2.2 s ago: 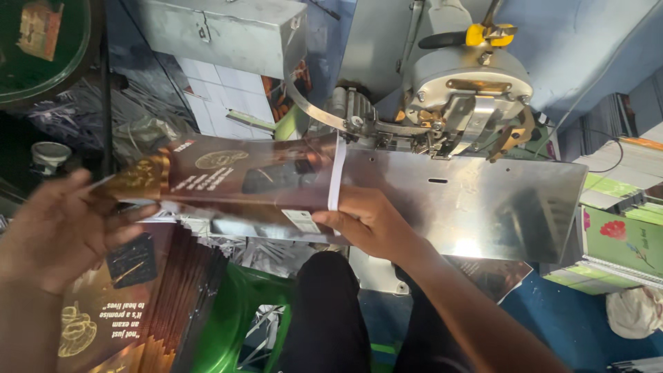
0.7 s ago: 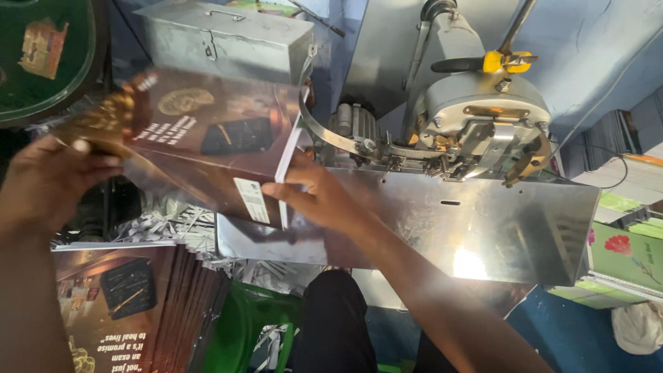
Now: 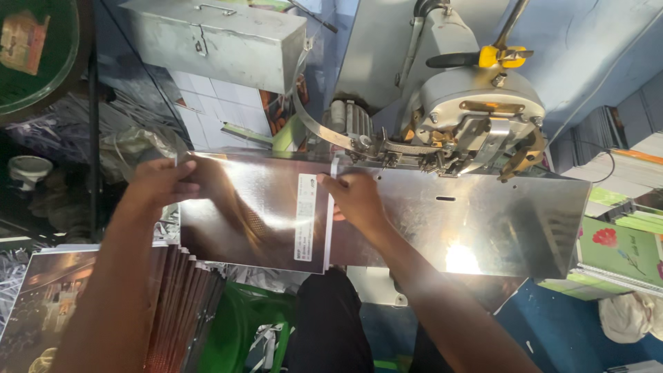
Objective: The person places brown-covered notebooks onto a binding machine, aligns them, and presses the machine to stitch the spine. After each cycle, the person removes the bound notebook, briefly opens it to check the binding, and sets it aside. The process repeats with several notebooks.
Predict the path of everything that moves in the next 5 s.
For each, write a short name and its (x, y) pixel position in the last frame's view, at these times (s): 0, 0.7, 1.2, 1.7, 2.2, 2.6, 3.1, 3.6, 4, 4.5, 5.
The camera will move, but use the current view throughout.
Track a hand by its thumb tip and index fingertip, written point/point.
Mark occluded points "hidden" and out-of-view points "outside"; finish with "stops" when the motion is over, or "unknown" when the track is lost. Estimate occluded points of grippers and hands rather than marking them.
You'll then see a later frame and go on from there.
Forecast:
brown-covered notebook: (257, 211) (287, 216) (329, 220) (354, 221) (380, 223) (392, 224) (404, 224) (403, 221) (407, 222) (421, 223) (434, 224)
left hand: (201, 154)/(202, 156) (231, 161)/(220, 174) (272, 169)/(259, 183) (300, 173)/(278, 182) (324, 176)/(305, 189) (333, 179)/(315, 183) (348, 179)/(333, 190) (347, 176)/(326, 181) (350, 189)/(343, 169) (362, 193)/(354, 168) (374, 197)/(370, 171)
right hand: (320, 179)/(334, 200) (354, 183)/(372, 208) (399, 188)/(409, 207) (424, 190)/(436, 212) (449, 195)/(472, 198) (461, 198)/(470, 170) (477, 200)/(479, 172) (476, 199)/(479, 172) (476, 199)/(479, 172) (493, 198)/(499, 175) (505, 198)/(509, 172)

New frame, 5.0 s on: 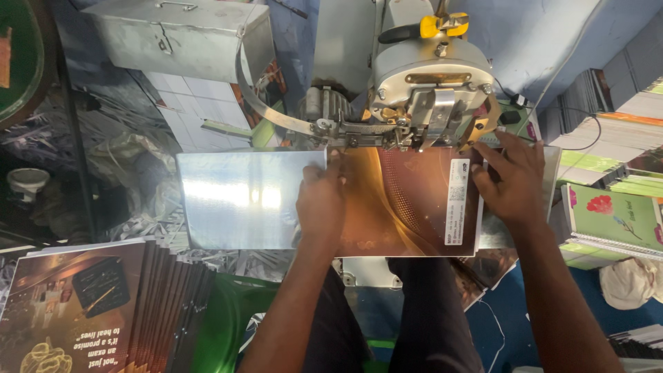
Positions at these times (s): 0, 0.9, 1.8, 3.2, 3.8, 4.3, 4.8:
brown-covered notebook: (404, 202) (413, 201) (420, 201) (460, 201) stops
left hand: (342, 180)/(336, 154) (349, 180)/(344, 155) (358, 182)/(352, 154) (395, 184)/(394, 155) (396, 185)/(392, 155) (391, 186)/(388, 157) (388, 188)/(389, 157)
right hand: (473, 169)/(475, 141) (481, 167)/(483, 139) (420, 159)/(429, 136) (434, 168)/(458, 145) (434, 166)/(456, 145) (446, 174)/(446, 148) (465, 187)/(449, 146)

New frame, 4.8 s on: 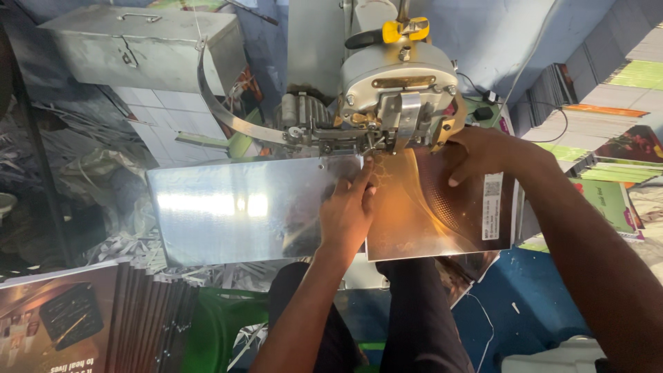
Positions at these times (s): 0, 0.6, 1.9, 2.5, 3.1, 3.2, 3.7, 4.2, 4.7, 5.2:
brown-covered notebook: (440, 202) (494, 192) (662, 145) (470, 272) stops
left hand: (371, 192)/(370, 160) (368, 193)/(366, 162) (373, 196)/(367, 163) (371, 195)/(366, 161) (369, 195)/(365, 161) (369, 195)/(365, 161) (370, 193)/(365, 159) (370, 193)/(364, 159) (367, 207)/(361, 170) (326, 218)/(315, 180)
right hand: (447, 186)/(429, 145) (517, 164)/(509, 143) outside (500, 259)/(503, 222) (548, 194)/(573, 158) (553, 186)/(575, 153) (490, 156)/(505, 130) (426, 173)/(439, 143) (395, 184)/(408, 153) (368, 190)/(366, 162)

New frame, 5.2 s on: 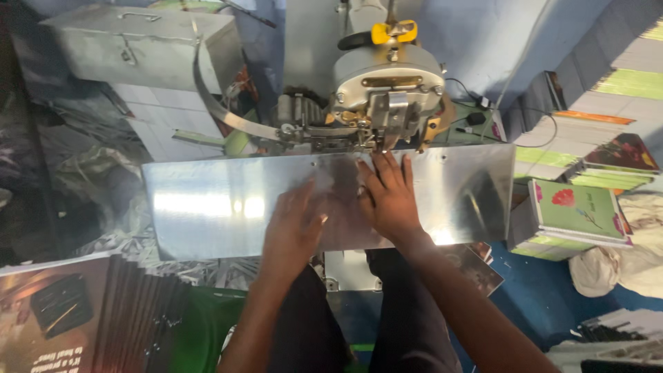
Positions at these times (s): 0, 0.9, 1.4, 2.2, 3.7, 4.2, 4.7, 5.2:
brown-covered notebook: (48, 319) (48, 319) (10, 356) (37, 339) (159, 264) (189, 241) (191, 236) (177, 233)
left hand: (321, 216)/(311, 179) (142, 289)/(96, 267) (119, 303)/(69, 295) (131, 302)/(120, 278) (171, 270)/(158, 247) (162, 210)/(143, 193) (165, 208)/(140, 192) (109, 212)/(114, 213)
right hand: (363, 189)/(361, 163) (362, 190)/(360, 161) (360, 190)/(359, 161) (358, 190)/(357, 162) (250, 232)/(242, 214) (273, 213)/(267, 192) (275, 206)/(268, 189) (276, 203)/(268, 186)

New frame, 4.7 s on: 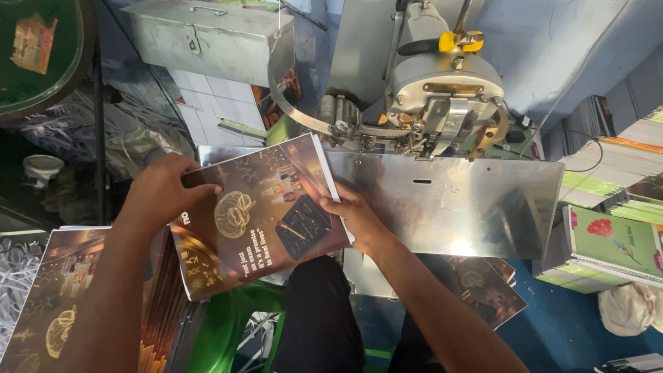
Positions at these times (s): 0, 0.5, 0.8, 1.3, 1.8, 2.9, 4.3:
brown-covered notebook: (259, 216) (247, 211) (240, 208) (214, 206) (194, 195) (204, 160) (248, 193)
left hand: (221, 190)/(198, 172) (171, 187)/(172, 189) (173, 213)/(176, 213) (167, 231)/(165, 215) (149, 215)/(158, 216) (75, 163)/(118, 155) (189, 135)/(190, 140)
right hand: (321, 200)/(314, 183) (324, 197)/(315, 180) (317, 195)/(307, 178) (307, 183)/(300, 164) (306, 214)/(293, 190) (284, 184)/(273, 171) (315, 163)/(325, 179)

